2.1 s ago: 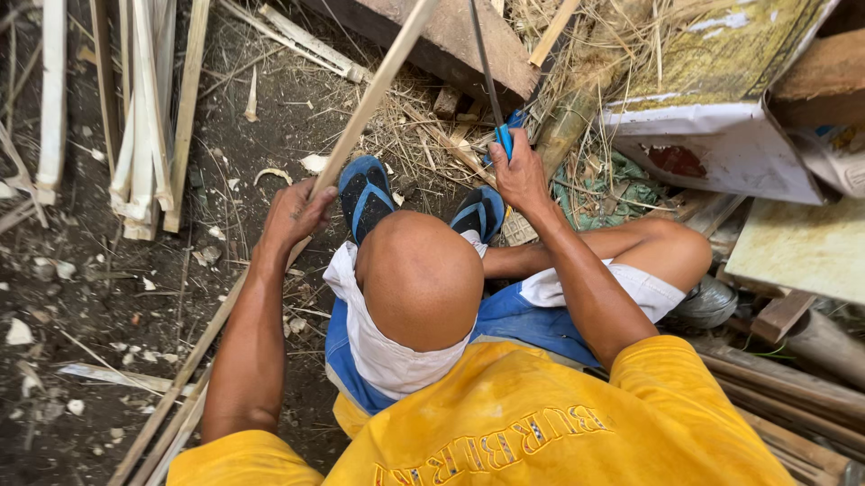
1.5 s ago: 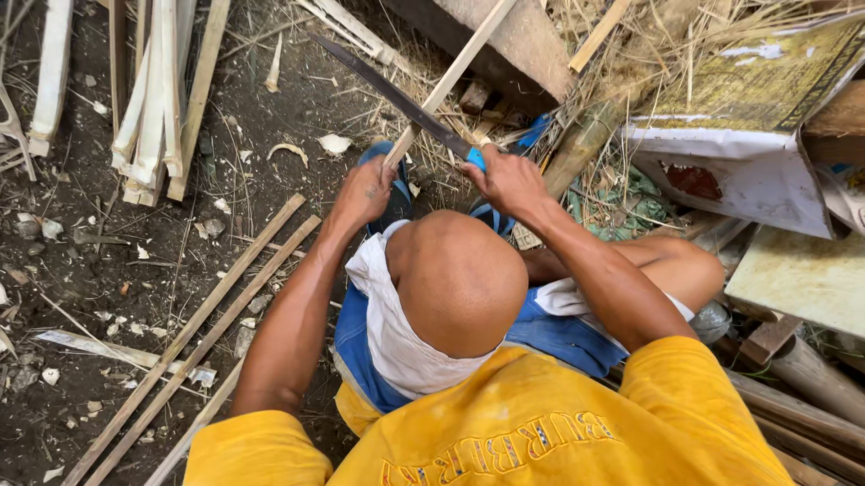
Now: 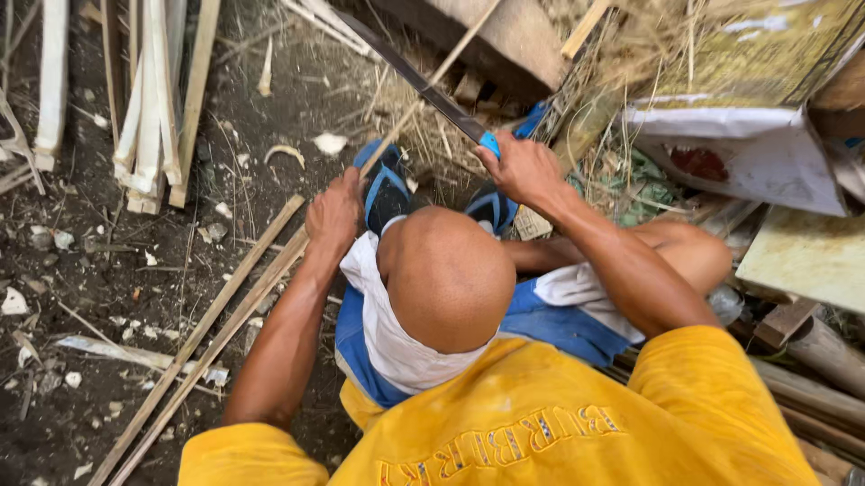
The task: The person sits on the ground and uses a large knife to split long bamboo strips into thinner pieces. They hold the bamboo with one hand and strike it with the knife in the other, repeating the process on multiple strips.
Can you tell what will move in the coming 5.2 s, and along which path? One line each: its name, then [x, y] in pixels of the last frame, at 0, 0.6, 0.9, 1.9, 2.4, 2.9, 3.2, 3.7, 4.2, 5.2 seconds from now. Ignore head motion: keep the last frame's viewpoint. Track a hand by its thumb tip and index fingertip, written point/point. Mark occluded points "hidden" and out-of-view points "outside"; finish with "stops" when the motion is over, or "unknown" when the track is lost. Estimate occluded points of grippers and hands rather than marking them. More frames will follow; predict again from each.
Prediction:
large knife with blue handle: [426, 90] [579, 33] [409, 151] [433, 105] [515, 46] [543, 28] [495, 39] [478, 64] [543, 84] [436, 90]
thin tan bamboo strip: [354, 182] [321, 218] [350, 165] [356, 181] [327, 209] [311, 212] [307, 214] [251, 145] [194, 135] [356, 175]
left hand: [359, 181]/[352, 182] [330, 219]/[315, 206] [352, 173]/[340, 165] [357, 182]/[356, 195] [328, 201]/[334, 206] [308, 206]/[299, 182] [369, 144]/[383, 146] [295, 92]/[295, 82] [213, 134]/[220, 128] [363, 188]/[369, 187]
right hand: [475, 158]/[498, 156] [576, 80]/[594, 91] [457, 183]/[478, 168] [479, 158]/[503, 138] [531, 89]/[554, 91] [548, 78]/[569, 83] [513, 103]/[534, 97] [515, 143]/[533, 143] [526, 150]/[537, 156] [483, 156]/[504, 148]

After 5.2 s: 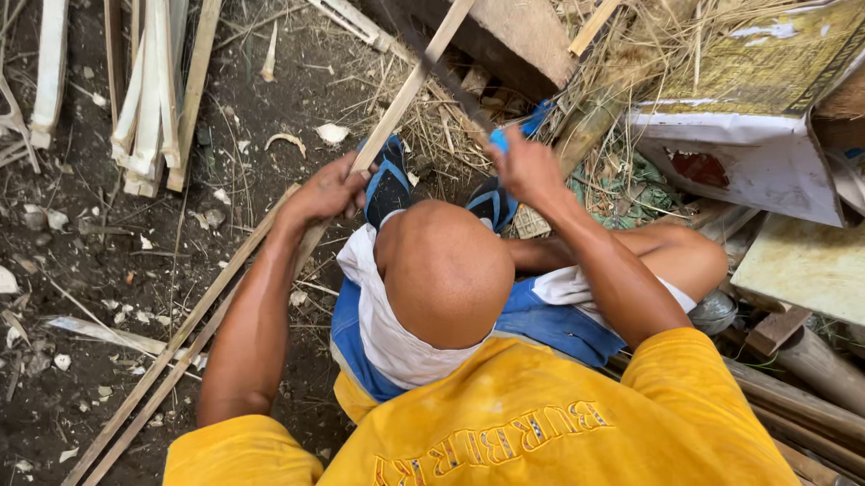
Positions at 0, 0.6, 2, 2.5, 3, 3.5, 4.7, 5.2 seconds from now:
large knife with blue handle: [446, 81] [510, 45] [395, 133] [484, 57] [416, 114] [552, 32] [479, 55] [542, 36]
thin tan bamboo strip: [362, 162] [319, 212] [342, 174] [313, 213] [358, 167] [324, 209] [376, 152] [335, 189]
left hand: [368, 175]/[375, 175] [326, 216]/[325, 227] [349, 181]/[336, 181] [312, 226]/[306, 211] [366, 170]/[364, 177] [336, 218]/[329, 218] [387, 152]/[402, 145] [344, 189]/[336, 193]
right hand: [489, 150]/[511, 143] [533, 94]/[548, 107] [470, 174]/[494, 161] [532, 117]/[556, 104] [468, 159]/[492, 149] [558, 75]/[577, 76] [500, 111]/[517, 119] [549, 84]/[569, 80]

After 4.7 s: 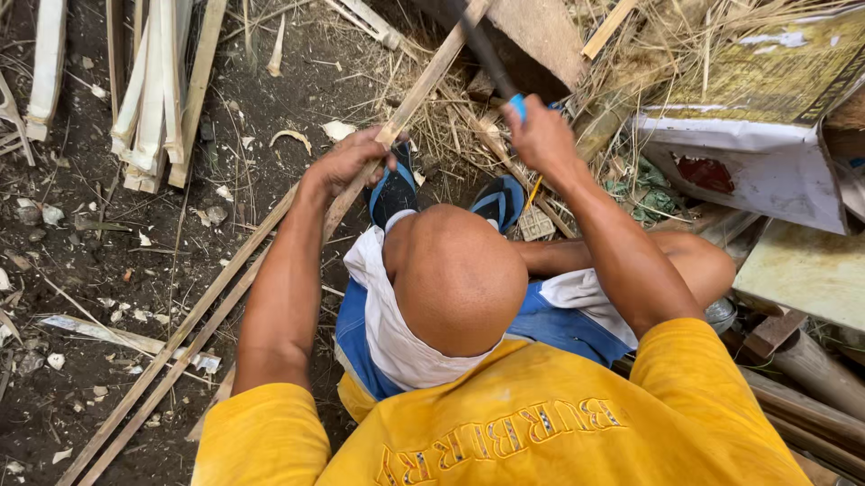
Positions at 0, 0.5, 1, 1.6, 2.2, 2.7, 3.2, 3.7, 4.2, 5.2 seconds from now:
large knife with blue handle: [484, 54] [549, 36] [501, 55] [409, 124] [569, 30] [564, 35] [658, 30] [448, 99] [461, 72] [427, 67]
thin tan bamboo strip: [376, 151] [333, 188] [346, 192] [358, 159] [316, 217] [361, 162] [347, 188] [383, 160] [366, 165] [365, 163]
left hand: [387, 151]/[403, 144] [343, 188]/[334, 192] [361, 188]/[344, 191] [347, 173]/[348, 166] [314, 225]/[308, 212] [409, 102]/[413, 81] [348, 192]/[346, 194] [382, 165]/[380, 174] [379, 170]/[358, 170] [375, 166]/[375, 178]
right hand: [504, 112]/[521, 121] [554, 86]/[575, 81] [526, 102]/[560, 101] [469, 171]/[490, 157] [571, 73]/[592, 80] [562, 76]/[575, 86] [628, 37]/[628, 57] [486, 144]/[504, 123] [501, 135]/[525, 129] [482, 143]/[507, 133]

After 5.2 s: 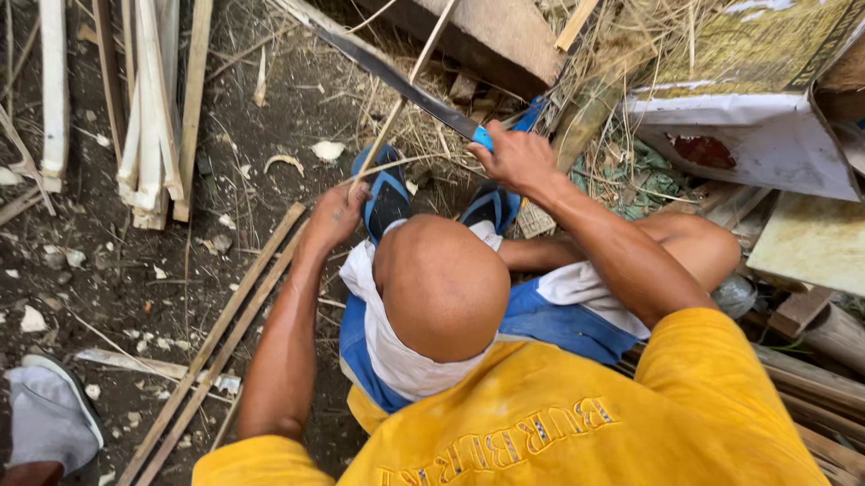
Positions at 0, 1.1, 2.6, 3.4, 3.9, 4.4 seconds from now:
large knife with blue handle: [403, 86] [479, 64] [616, 30] [401, 145] [421, 89] [359, 179]
thin tan bamboo strip: [354, 185] [355, 189] [334, 222] [342, 217] [337, 207] [333, 201]
left hand: [363, 187]/[366, 198] [358, 186]/[358, 208] [332, 227]/[333, 232] [349, 223]/[343, 207] [346, 215]/[339, 197] [346, 200]/[328, 206]
right hand: [465, 153]/[491, 140] [509, 114]/[528, 105] [608, 62]/[616, 71] [456, 180]/[473, 150] [501, 110]/[531, 102] [442, 200]/[462, 182]

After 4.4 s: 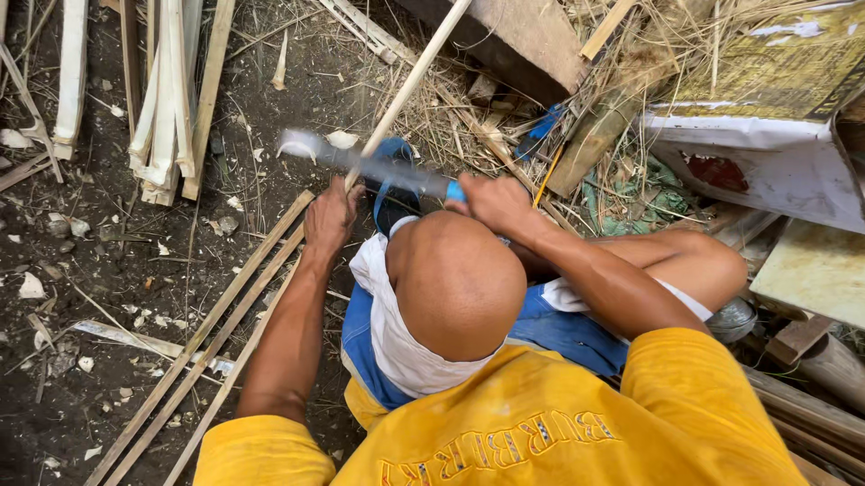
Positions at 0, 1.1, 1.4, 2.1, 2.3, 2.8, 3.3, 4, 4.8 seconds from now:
large knife with blue handle: [376, 167] [505, 45] [477, 61] [409, 81] [394, 92] [423, 89] [555, 65] [541, 38] [517, 43]
thin tan bamboo strip: [347, 186] [330, 209] [267, 291] [216, 334] stops
thick pale bamboo strip: [180, 84] [180, 84] [180, 84] [180, 84] [180, 84] [253, 82] [444, 81] [447, 101] [432, 121]
left hand: [360, 187]/[341, 191] [376, 138]/[367, 114] [325, 229]/[316, 222] [244, 141]/[229, 129] [234, 129]/[175, 102] [271, 139]/[259, 134] [387, 158]/[397, 161] [390, 182]/[392, 199] [376, 198]/[378, 216]
right hand: [457, 196]/[478, 179] [512, 86]/[529, 104] [507, 130]/[521, 141] [456, 153]/[473, 160] [442, 155]/[461, 160] [454, 154]/[472, 160] [530, 137]/[548, 123] [546, 91]/[578, 82] [541, 97]/[565, 95]

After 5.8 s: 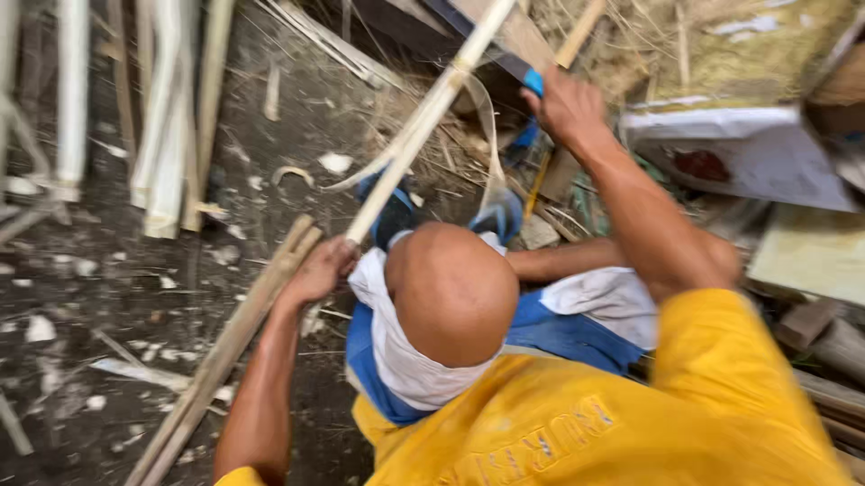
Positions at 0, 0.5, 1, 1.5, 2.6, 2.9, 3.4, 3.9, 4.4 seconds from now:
large knife with blue handle: [493, 51] [511, 24] [525, 26] [492, 49] [470, 57] [464, 58] [470, 62] [491, 39] [483, 47]
thick pale bamboo strip: [399, 162] [376, 160] [358, 205] [353, 203] [326, 223] [322, 218] [342, 176] [332, 207] [317, 219]
left hand: [344, 229]/[348, 250] [336, 227]/[347, 234] [334, 244]/[337, 246] [382, 152]/[390, 156] [321, 263]/[322, 266] [367, 216]/[367, 197] [373, 158]/[350, 147] [338, 204]/[324, 213] [326, 263]/[294, 208]
right hand: [512, 79]/[542, 77] [519, 96]/[538, 88] [535, 59]/[562, 61] [500, 91]/[526, 90] [506, 104]/[539, 98] [522, 106]/[525, 96] [479, 121]/[497, 117] [501, 91]/[515, 83] [531, 107]/[541, 91]

